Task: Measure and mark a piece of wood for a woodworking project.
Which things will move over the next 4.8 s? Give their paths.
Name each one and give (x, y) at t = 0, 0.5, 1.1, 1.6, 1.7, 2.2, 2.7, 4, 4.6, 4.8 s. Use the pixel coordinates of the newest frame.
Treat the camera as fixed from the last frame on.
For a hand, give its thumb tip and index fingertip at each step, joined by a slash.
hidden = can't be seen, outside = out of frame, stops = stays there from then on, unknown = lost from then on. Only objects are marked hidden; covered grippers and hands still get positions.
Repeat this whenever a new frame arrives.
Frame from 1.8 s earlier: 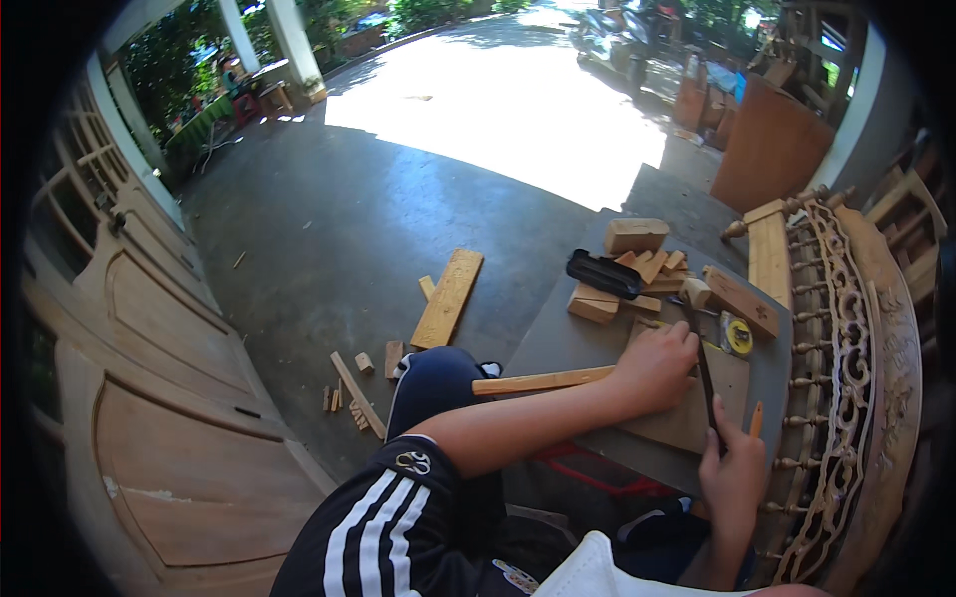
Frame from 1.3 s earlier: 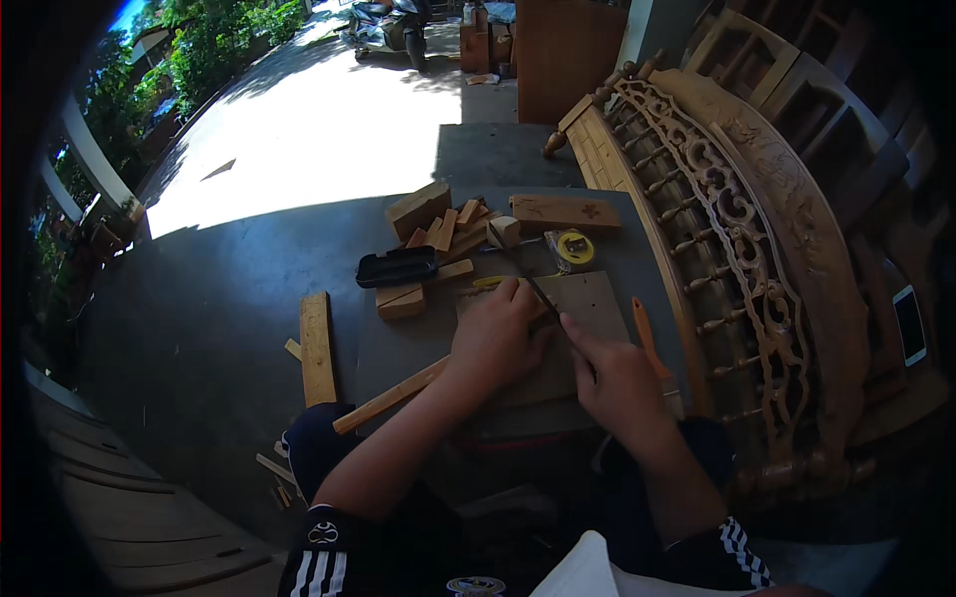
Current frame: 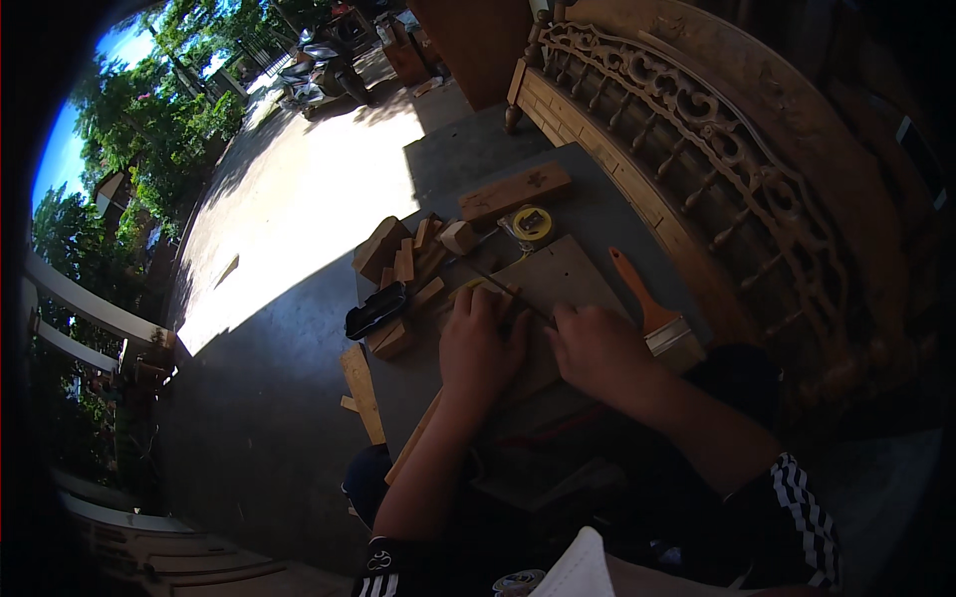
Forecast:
narrow hand saw with brown handle: (526, 306) (521, 304) (561, 331) (535, 303) (520, 290) (520, 292) (528, 297) (526, 292) (526, 291) (537, 305)
long thin wooden stick: (430, 413) (428, 413) (433, 407) (430, 395) (425, 380) (417, 413) (436, 388) stops
left hand: (524, 317)/(499, 300) (522, 319)/(495, 303) (521, 320)/(495, 306) (522, 312)/(495, 295) (510, 303)/(484, 289) (514, 314)/(500, 301) (524, 311)/(509, 306) stops
right hand: (551, 335)/(563, 326) (541, 327)/(564, 338) (588, 363)/(610, 380) (567, 332)/(585, 343) (563, 327)/(575, 328) (585, 353)/(552, 295) (589, 359)/(556, 310) (589, 351)/(559, 304) (587, 348)/(556, 301) (601, 360)/(567, 312)

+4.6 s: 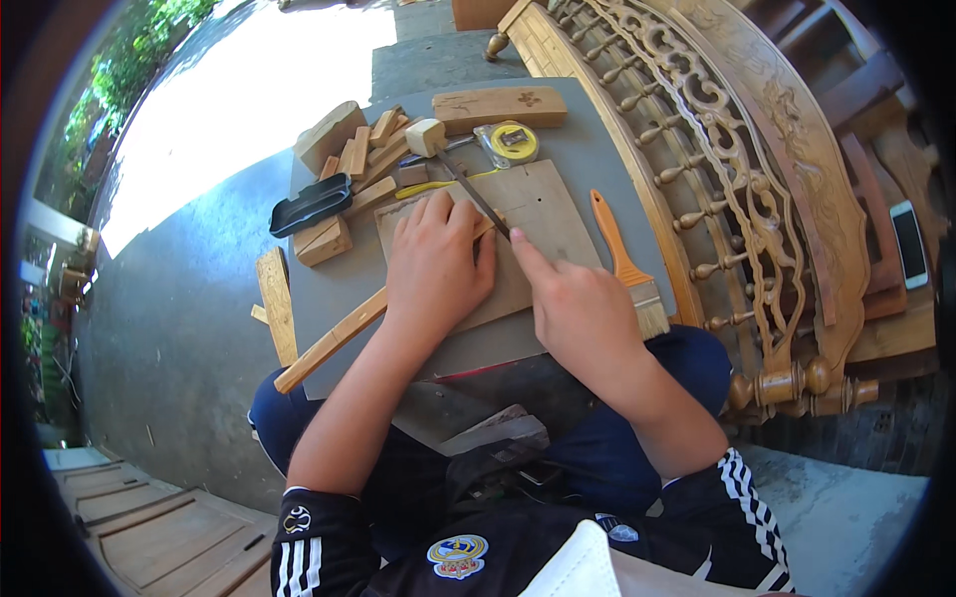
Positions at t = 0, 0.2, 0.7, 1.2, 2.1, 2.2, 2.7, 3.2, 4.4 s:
narrow hand saw with brown handle: (490, 213) (500, 231) (481, 208) (500, 229) (519, 238) (521, 235) (537, 266) (549, 259) (553, 268)
left hand: (488, 239)/(472, 229) (480, 236)/(462, 226) (484, 238)/(466, 226) (483, 234)/(467, 225) (485, 230)/(468, 219) (483, 227)/(465, 219) (476, 230)/(459, 221) (476, 223)/(458, 216) (470, 222)/(452, 213)
right hand: (545, 291)/(521, 232) (560, 307)/(533, 246) (540, 289)/(515, 228) (556, 304)/(529, 245) (560, 299)/(567, 270) (560, 290)/(576, 283) (580, 322)/(594, 316) (603, 312)/(617, 310) (584, 308)/(597, 303)

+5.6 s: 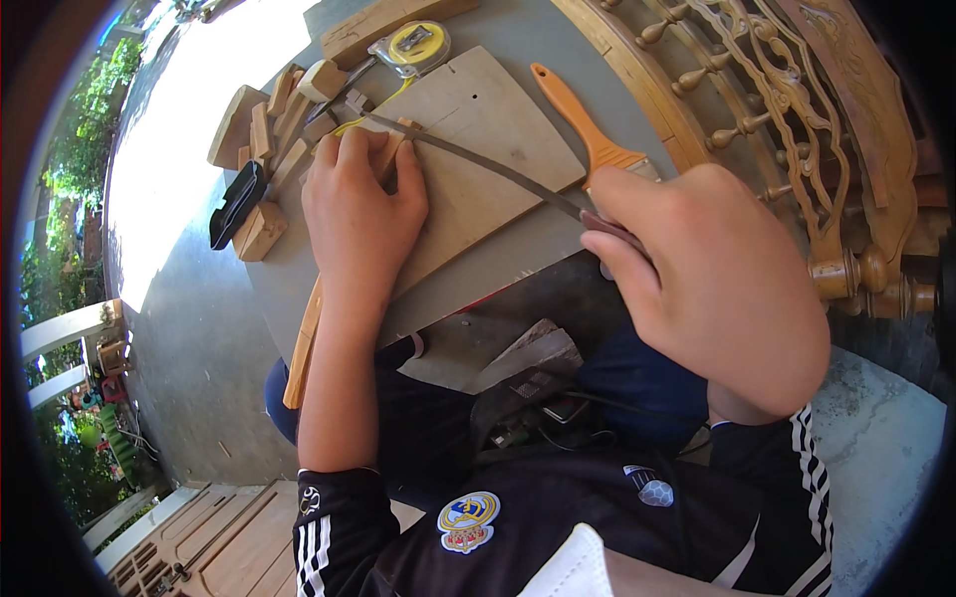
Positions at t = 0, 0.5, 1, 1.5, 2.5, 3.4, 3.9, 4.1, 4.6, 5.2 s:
narrow hand saw with brown handle: (515, 178) (468, 153) (439, 141) (433, 140) (432, 142) (433, 116) (428, 124) (425, 118) (430, 101) (378, 96)
long thin wooden stick: (318, 291) (309, 294) (283, 308) (296, 272) (296, 272) (296, 272) (296, 272) (296, 272) (274, 223) (266, 295)
wide rectangular wooden block: (236, 125) (236, 125) (236, 125) (231, 130) (247, 108) (315, 142) (347, 167) (347, 167) (347, 167) (353, 140)
left hand: (402, 148)/(380, 150) (412, 149)/(387, 149) (413, 150)/(390, 145) (228, 166)/(212, 161) (216, 147)/(209, 143) (285, 158)/(286, 159) (358, 207)/(314, 161) (380, 273)/(311, 157) (310, 249)/(306, 194) (421, 150)/(342, 99)
right hand: (594, 234)/(613, 226) (541, 215)/(559, 207) (511, 194)/(530, 183) (511, 195)/(529, 185) (506, 197)/(526, 188) (505, 190)/(534, 189) (501, 194)/(525, 189) (504, 191)/(527, 188) (503, 173)/(530, 171) (451, 156)/(477, 151)

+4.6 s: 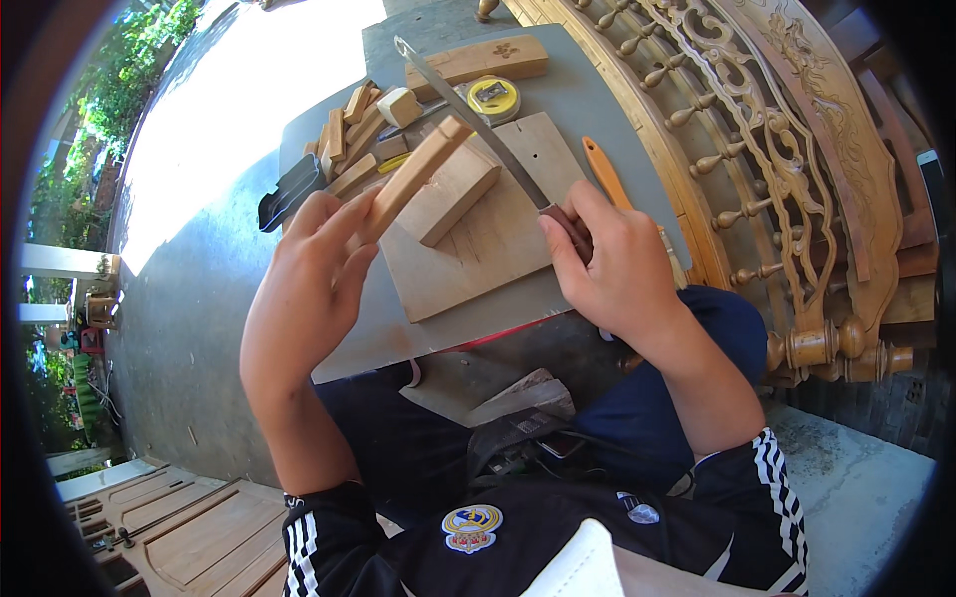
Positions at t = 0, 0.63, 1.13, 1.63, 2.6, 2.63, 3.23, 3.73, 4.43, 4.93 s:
narrow hand saw with brown handle: (502, 152) (458, 136) (470, 97) (464, 88) (474, 155) (470, 160) (458, 158) (460, 145) (499, 174) (501, 177)
long thin wooden stick: (376, 216) (332, 281) (346, 270) (345, 283) (327, 268) (326, 269) (328, 272) (337, 266) (328, 277) (330, 278)
wide rectangular wooden block: (451, 194) (447, 169) (479, 222) (486, 222) (461, 178) stops
left hand: (368, 253)/(376, 204) (482, 192)/(421, 129) (483, 240)/(437, 124) (485, 246)/(455, 147) (467, 209)/(431, 168) (469, 207)/(433, 167) (472, 208)/(437, 162) (476, 199)/(443, 148) (468, 187)/(435, 155) (435, 162)/(419, 159)
right hand: (549, 225)/(571, 228) (509, 202)/(529, 203) (487, 198)/(508, 175) (492, 202)/(494, 174) (524, 236)/(514, 166) (527, 249)/(512, 172) (515, 235)/(486, 166) (538, 232)/(504, 165) (585, 260)/(539, 191) (571, 260)/(534, 196)

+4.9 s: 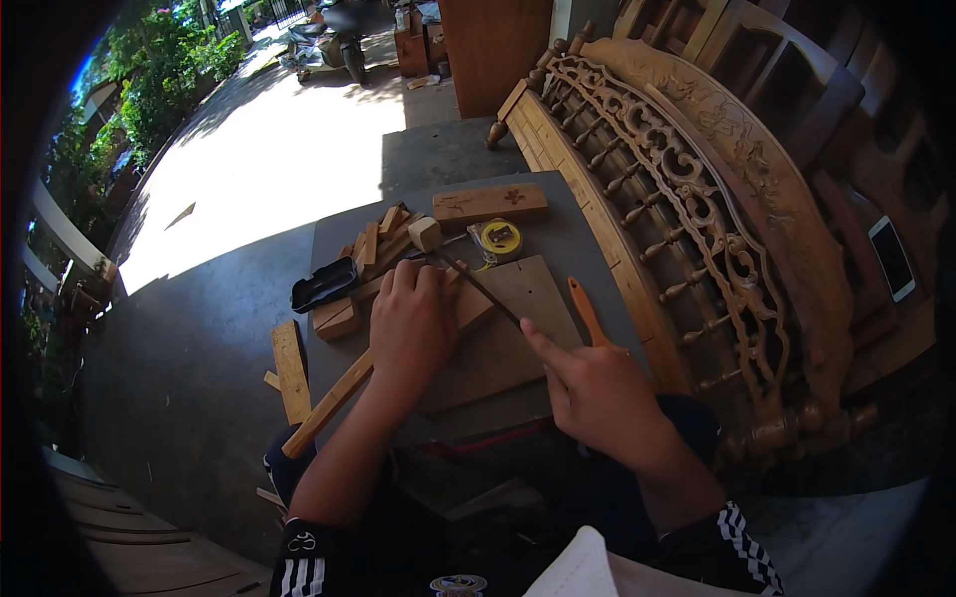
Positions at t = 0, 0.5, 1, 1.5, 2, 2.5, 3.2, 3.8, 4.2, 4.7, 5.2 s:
narrow hand saw with brown handle: (502, 307) (508, 308) (503, 309) (480, 285) (485, 289) (498, 296) (476, 275) (476, 278) (503, 311) (510, 311) (500, 301)
left hand: (450, 288)/(437, 283) (456, 290)/(442, 285) (458, 288)/(442, 290) (465, 289)/(449, 293) (467, 294)/(452, 292) (468, 291)/(451, 289) (467, 293)/(449, 290) (469, 296)/(452, 292) (457, 296)/(440, 296) stops
right hand: (551, 376)/(526, 324) (562, 372)/(534, 320) (547, 362)/(527, 322) (522, 338)/(503, 300) (528, 340)/(506, 299) (549, 354)/(524, 307) (532, 342)/(506, 296) (527, 343)/(505, 298) (557, 376)/(533, 336) (559, 371)/(535, 330) (544, 352)/(524, 317)

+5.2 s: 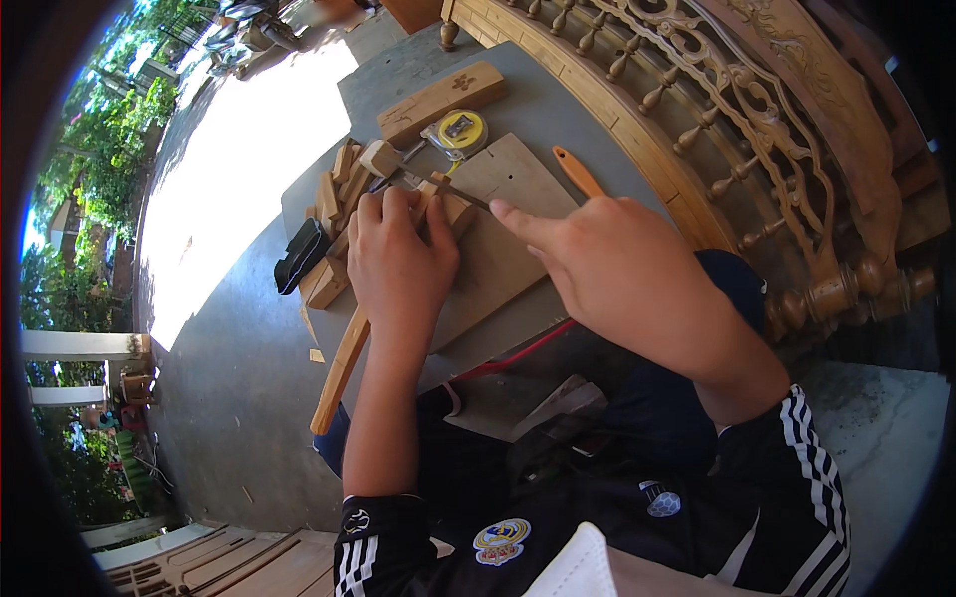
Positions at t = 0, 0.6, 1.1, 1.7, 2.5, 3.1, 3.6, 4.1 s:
narrow hand saw with brown handle: (472, 200) (487, 205) (463, 188) (472, 188) (451, 182) (467, 163) (491, 177) (535, 191)
long thin wooden stick: (358, 321) (363, 321) (370, 316) (372, 313) (376, 313) (402, 296) stops
left hand: (429, 204)/(411, 206) (434, 202)/(414, 207) (446, 201)/(425, 204) (448, 198)/(428, 201) (444, 198)/(420, 201) (458, 185)/(440, 189) (464, 199)/(442, 194) (455, 193)/(435, 196)
right hand: (543, 244)/(510, 209) (568, 258)/(529, 217) (519, 224)/(510, 189) (526, 233)/(544, 235) (510, 215)/(536, 225) (535, 199)/(564, 205) (563, 219)/(590, 226) (600, 234)/(629, 245)

